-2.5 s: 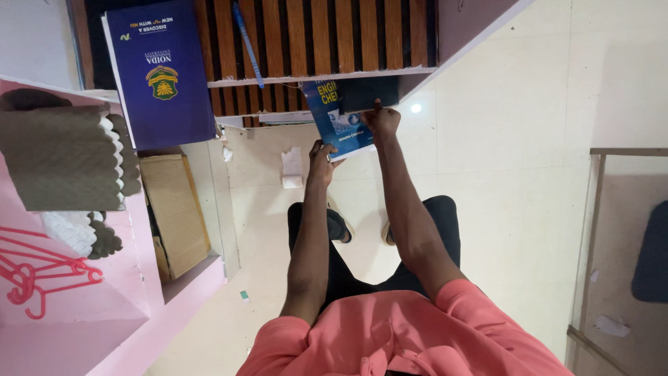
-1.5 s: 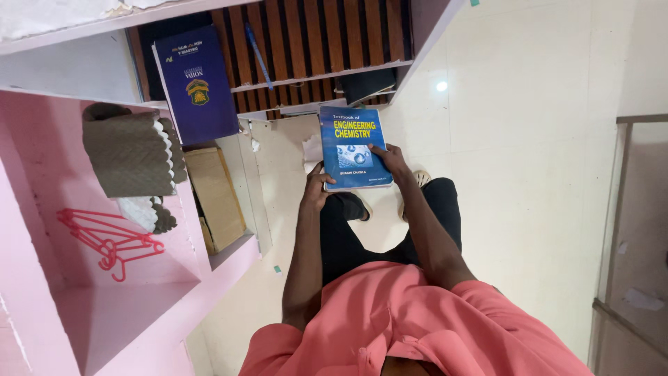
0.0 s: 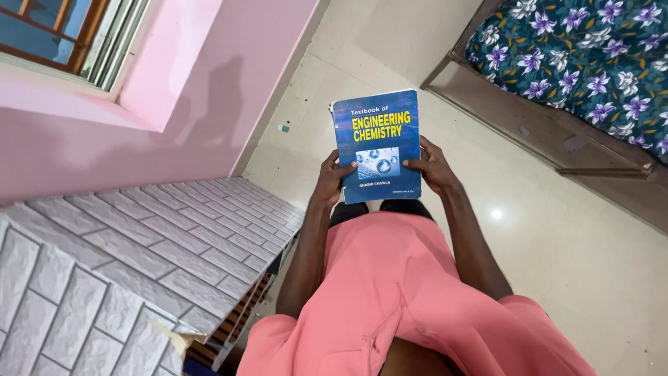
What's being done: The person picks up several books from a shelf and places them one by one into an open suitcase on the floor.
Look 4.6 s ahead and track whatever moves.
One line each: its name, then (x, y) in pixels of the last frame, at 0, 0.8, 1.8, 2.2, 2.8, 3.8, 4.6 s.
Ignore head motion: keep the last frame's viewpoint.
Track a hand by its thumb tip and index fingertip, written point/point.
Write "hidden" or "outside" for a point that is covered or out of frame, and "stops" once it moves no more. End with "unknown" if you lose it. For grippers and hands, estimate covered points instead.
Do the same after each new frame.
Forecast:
blue Engineering Chemistry textbook: (377, 146) outside outside outside outside outside outside
left hand: (355, 164)/(351, 147) outside outside outside outside outside outside
right hand: (404, 164)/(402, 136) outside outside outside outside outside outside

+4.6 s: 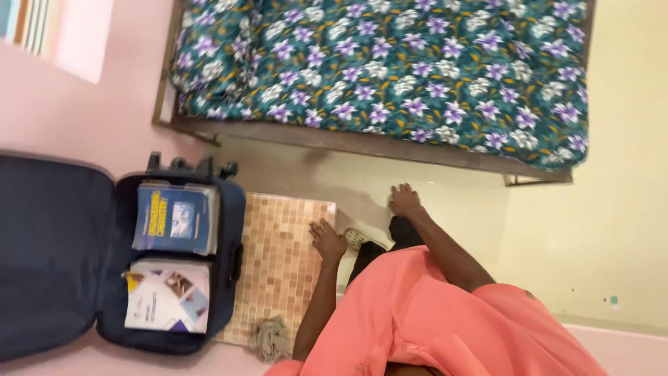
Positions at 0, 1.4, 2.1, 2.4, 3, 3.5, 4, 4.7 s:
left hand: (342, 232)/(318, 217) (624, 189)/(620, 184) outside outside outside outside outside outside
right hand: (387, 202)/(391, 184) outside outside outside outside outside outside outside

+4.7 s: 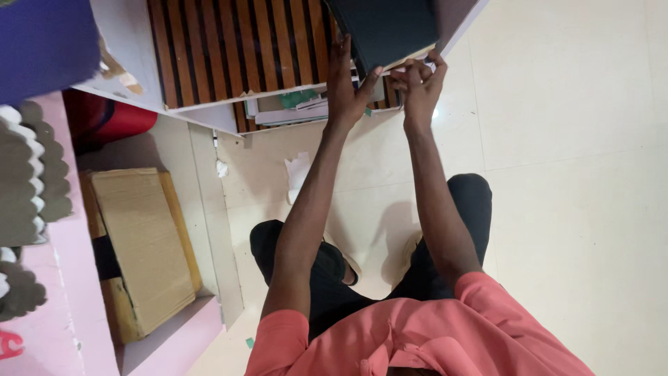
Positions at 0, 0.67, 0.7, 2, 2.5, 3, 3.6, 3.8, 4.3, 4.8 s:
black Engineering Physics textbook: hidden hidden hidden (384, 63) (391, 131) (666, 321) outside hidden hidden hidden
plain dark hardcover notebook: (387, 25) (370, 64) (365, 64) (291, 55) (291, 55) (291, 55) (291, 55) (291, 55) hidden hidden
left hand: (382, 71)/(346, 35) (336, 62)/(331, 48) (332, 63)/(328, 51) (358, 104)/(338, 92) (374, 177)/(363, 163) outside/(580, 357) unknown
right hand: (410, 64)/(434, 45) (372, 82)/(408, 51) (369, 84)/(403, 51) (415, 97)/(436, 81) (433, 154)/(433, 146) outside unknown

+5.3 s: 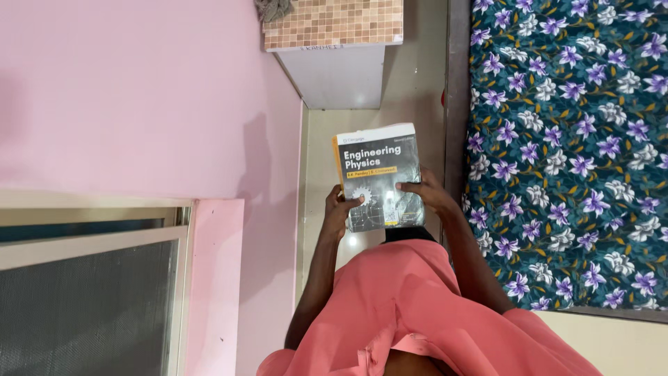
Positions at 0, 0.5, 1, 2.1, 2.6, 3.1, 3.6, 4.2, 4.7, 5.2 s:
black Engineering Physics textbook: (379, 178) (366, 56) outside outside outside outside hidden hidden hidden hidden
left hand: (363, 200)/(355, 184) (349, 68)/(340, 63) outside outside outside (384, 61)/(400, 48) (408, 179)/(425, 181) (440, 305)/(446, 305) outside outside
right hand: (398, 187)/(396, 165) (382, 55)/(382, 50) outside outside outside (399, 76)/(409, 79) (389, 234)/(388, 242) (399, 325)/(393, 332) outside outside

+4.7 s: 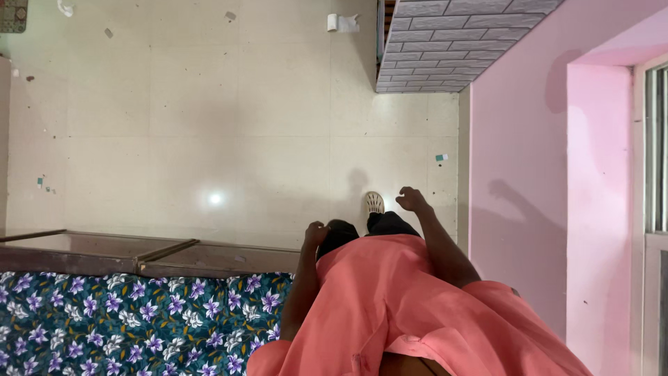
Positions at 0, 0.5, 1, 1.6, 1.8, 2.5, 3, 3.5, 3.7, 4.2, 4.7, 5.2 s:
left hand: (332, 230)/(326, 229) (283, 153)/(278, 154) (241, 45)/(239, 50) outside outside outside outside outside (379, 12)/(386, 10) (388, 32)/(397, 25) (384, 28)/(385, 27) outside/(376, 5)
right hand: (393, 197)/(398, 189) (351, 120)/(359, 116) (316, 37)/(325, 40) outside outside outside outside (370, 26)/(375, 33) (380, 42)/(384, 46) (389, 48)/(395, 50) (389, 56)/(390, 59) (381, 53)/(381, 58)

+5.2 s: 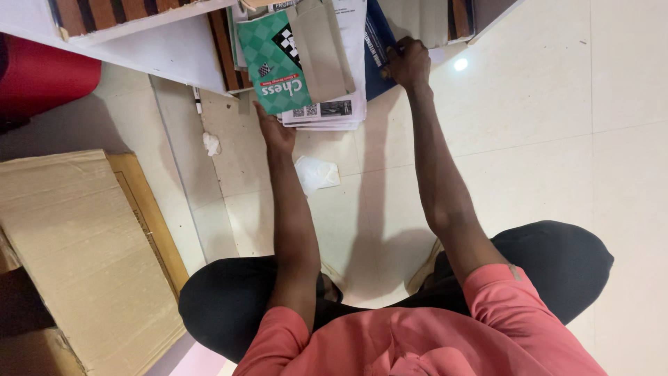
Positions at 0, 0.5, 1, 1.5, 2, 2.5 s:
stack of papers with green Chess cover: (313, 57) (321, 74) (305, 121) hidden hidden hidden
left hand: (258, 106)/(275, 93) (282, 104)/(296, 99) (303, 144)/(298, 127) (255, 250)/(249, 217) outside/(102, 247) unknown
right hand: (390, 49)/(397, 49) (372, 76)/(377, 70) (381, 141)/(387, 122) (367, 185)/(385, 156) unknown

